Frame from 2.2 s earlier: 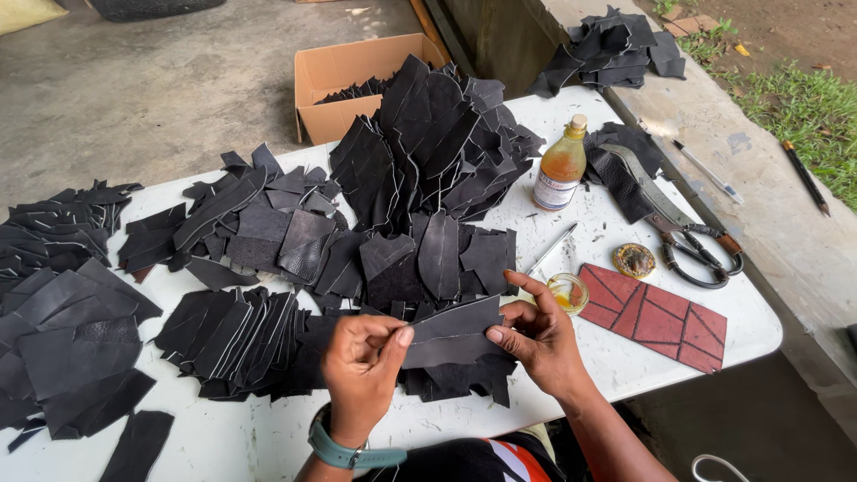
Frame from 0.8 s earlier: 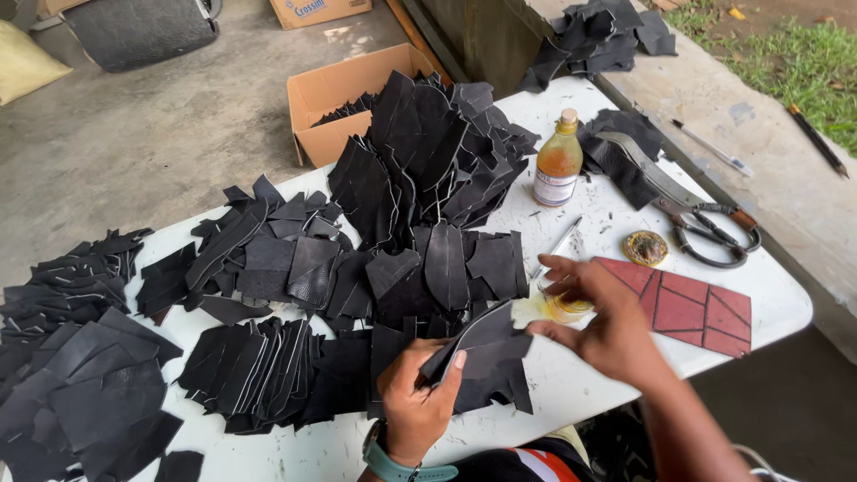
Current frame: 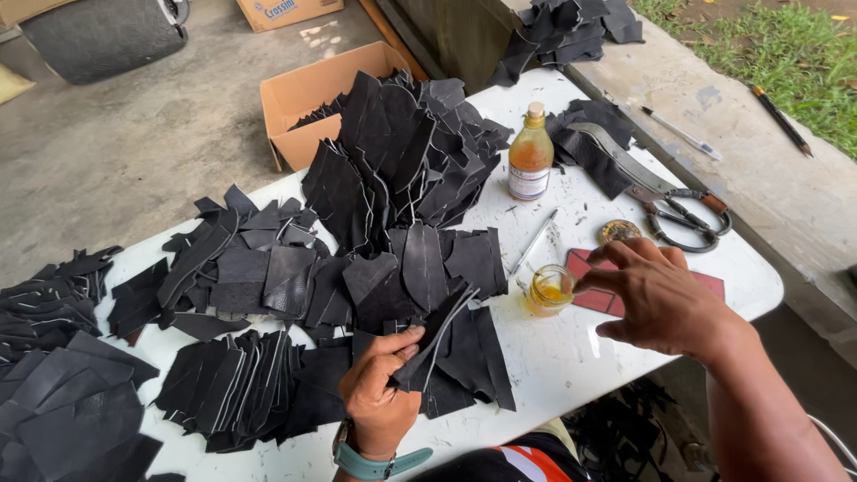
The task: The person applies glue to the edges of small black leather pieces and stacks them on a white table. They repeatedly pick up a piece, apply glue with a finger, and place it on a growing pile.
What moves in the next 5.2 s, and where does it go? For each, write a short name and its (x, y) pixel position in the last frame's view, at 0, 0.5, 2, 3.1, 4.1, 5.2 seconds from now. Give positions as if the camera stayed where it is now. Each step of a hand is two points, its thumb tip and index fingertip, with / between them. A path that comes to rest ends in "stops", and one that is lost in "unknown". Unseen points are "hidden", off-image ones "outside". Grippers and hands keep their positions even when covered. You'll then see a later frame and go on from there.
left hand: (418, 342)/(405, 357) (426, 349)/(417, 364) (411, 358)/(417, 342) (406, 355)/(398, 363) (410, 360)/(414, 340) (399, 342)/(404, 341)
right hand: (600, 332)/(574, 283) (516, 367)/(488, 295) (509, 408)/(476, 301) (521, 353)/(506, 310) (477, 451)/(435, 350) (564, 321)/(537, 299)

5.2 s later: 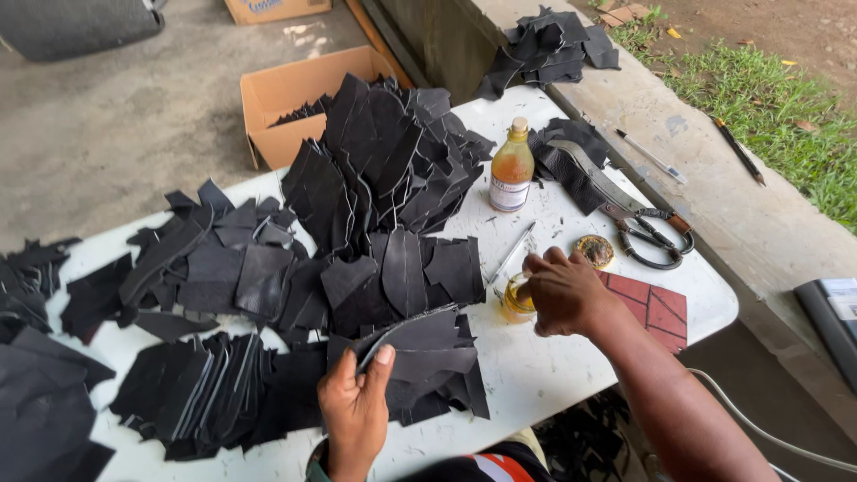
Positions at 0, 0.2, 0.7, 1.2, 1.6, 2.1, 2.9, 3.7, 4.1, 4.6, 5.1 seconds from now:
bunch of black leather pieces: (418, 347) (426, 338) (449, 347) (449, 352) (424, 339) (430, 345) (424, 370) (424, 362) stops
left hand: (387, 347)/(392, 346) (395, 350)/(398, 348) (428, 362)/(425, 344) (420, 362)/(420, 347) (399, 363)/(415, 338) (403, 363)/(418, 343) (390, 386)/(391, 371) (372, 388)/(386, 366) (382, 377)/(377, 366) (399, 367)/(393, 355) (382, 368)/(393, 349)
right hand: (549, 332)/(523, 309) (563, 337)/(537, 295) (480, 458)/(447, 347) (456, 451)/(424, 397) (465, 441)/(438, 364) (451, 438)/(423, 384) (492, 382)/(478, 303) (484, 356)/(475, 311) (479, 383)/(475, 306) (443, 426)/(418, 364) (449, 427)/(431, 371)

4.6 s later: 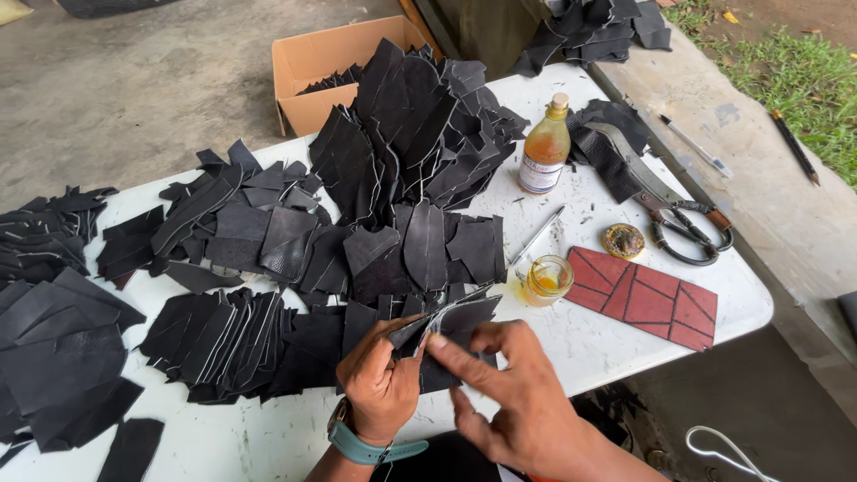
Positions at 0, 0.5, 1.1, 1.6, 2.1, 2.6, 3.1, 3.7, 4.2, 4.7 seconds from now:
bunch of black leather pieces: (449, 321) (448, 322) (450, 316) (440, 323) (440, 325) (443, 338) (437, 338) (430, 353) (317, 305) (363, 276)
left hand: (420, 331)/(415, 318) (405, 331)/(416, 312) (418, 328)/(430, 310) (402, 336)/(416, 318) (413, 341)/(411, 329) (399, 354)/(401, 352) (398, 330)/(386, 334) (389, 330)/(385, 324) (293, 287)/(294, 278) (376, 255)/(385, 235)
right hand: (461, 390)/(441, 328) (468, 392)/(453, 336) (460, 396)/(439, 355) (464, 384)/(440, 326) (473, 376)/(455, 323) (508, 346)/(498, 284) (502, 337)/(528, 256) (494, 269)/(559, 196) (566, 279)/(640, 211) (540, 297)/(609, 229)

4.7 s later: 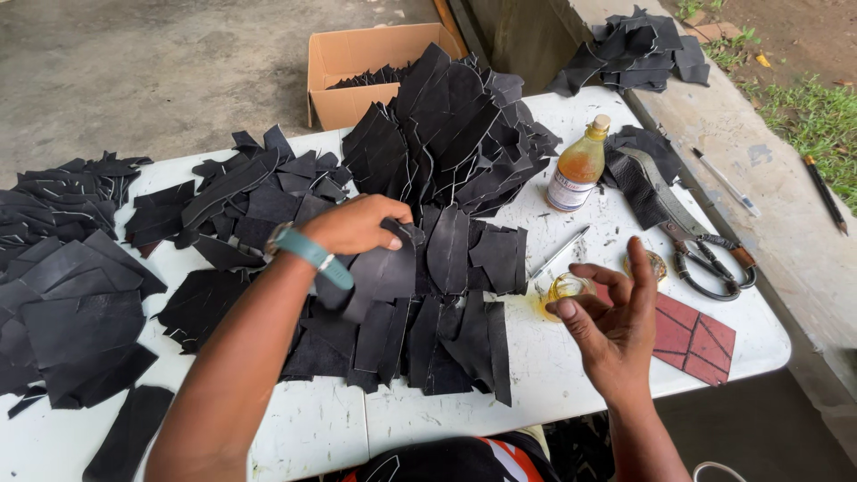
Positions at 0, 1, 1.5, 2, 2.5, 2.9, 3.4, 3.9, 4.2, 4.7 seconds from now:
bunch of black leather pieces: (379, 268) (388, 241) stops
bunch of black leather pieces: hidden (136, 280) (182, 288) (89, 284) (423, 353) (473, 320) (463, 316) (474, 313) (465, 286) (479, 296)
left hand: (396, 248)/(406, 229) (338, 323)/(332, 308) (222, 326)/(213, 305) (61, 309)/(44, 294) (388, 336)/(397, 313) (442, 296)/(428, 292) (431, 299)/(411, 311) (446, 302)/(434, 297) (439, 305)/(425, 300) (453, 312)/(440, 312)
right hand: (563, 305)/(639, 244) (507, 286)/(594, 221) (519, 304)/(578, 234) (515, 306)/(567, 239) (433, 357)/(472, 248) (486, 312)/(534, 242) (503, 309)/(523, 249) (512, 306)/(542, 226) (578, 327)/(564, 281) (608, 335)/(586, 292)

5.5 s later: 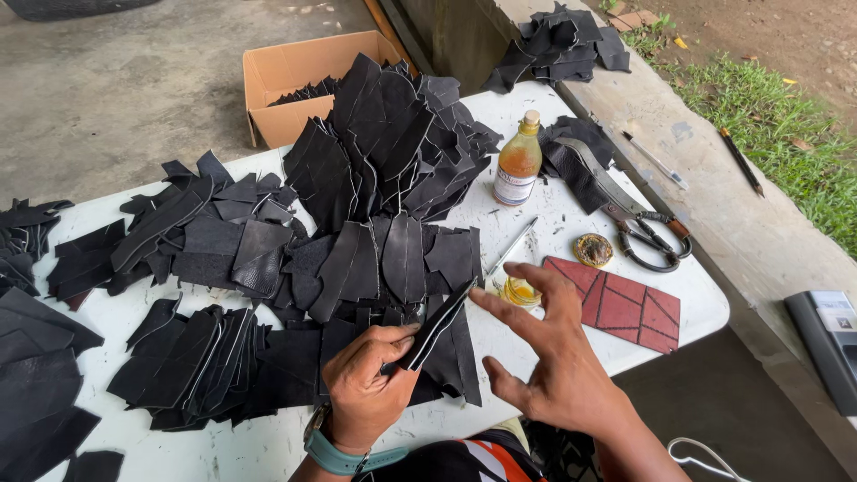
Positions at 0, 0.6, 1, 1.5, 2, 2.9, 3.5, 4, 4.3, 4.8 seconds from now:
bunch of black leather pieces: (434, 329) (418, 323) (429, 321) (433, 318) (428, 331) (420, 331) (423, 328) (434, 327) (439, 324) (430, 319)
left hand: (421, 338)/(401, 351) (406, 337)/(389, 346) (411, 335)/(394, 343) (417, 337)/(401, 343) (413, 339)/(398, 347) (404, 345)/(388, 351) (400, 341)/(387, 348) (417, 337)/(408, 341) (420, 336)/(401, 348) (411, 337)/(399, 344)
right hand: (486, 369)/(467, 299) (545, 307)/(541, 290) (551, 313)/(519, 296) (551, 375)/(535, 286) (478, 412)/(444, 312) (475, 365)/(464, 287) (539, 306)/(534, 290) (469, 402)/(474, 284) (442, 412)/(423, 329) (498, 341)/(483, 286)

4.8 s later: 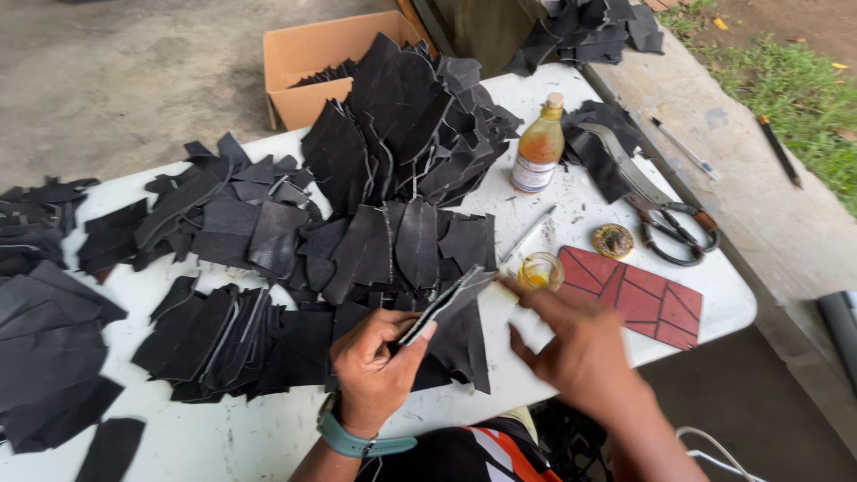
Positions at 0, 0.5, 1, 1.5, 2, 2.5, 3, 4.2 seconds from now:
left hand: (426, 326)/(415, 332) (424, 329)/(414, 330) (435, 333)/(422, 337) (435, 332)/(419, 340) (433, 332)/(414, 338) (424, 330)/(404, 339) (418, 330)/(398, 341) (437, 319)/(419, 330)
right hand: (515, 334)/(500, 278) (566, 294)/(526, 287) (512, 389)/(499, 279) (477, 402)/(453, 318) (457, 405)/(428, 352) (451, 407)/(431, 339) (440, 429)/(405, 370) (487, 387)/(450, 313)

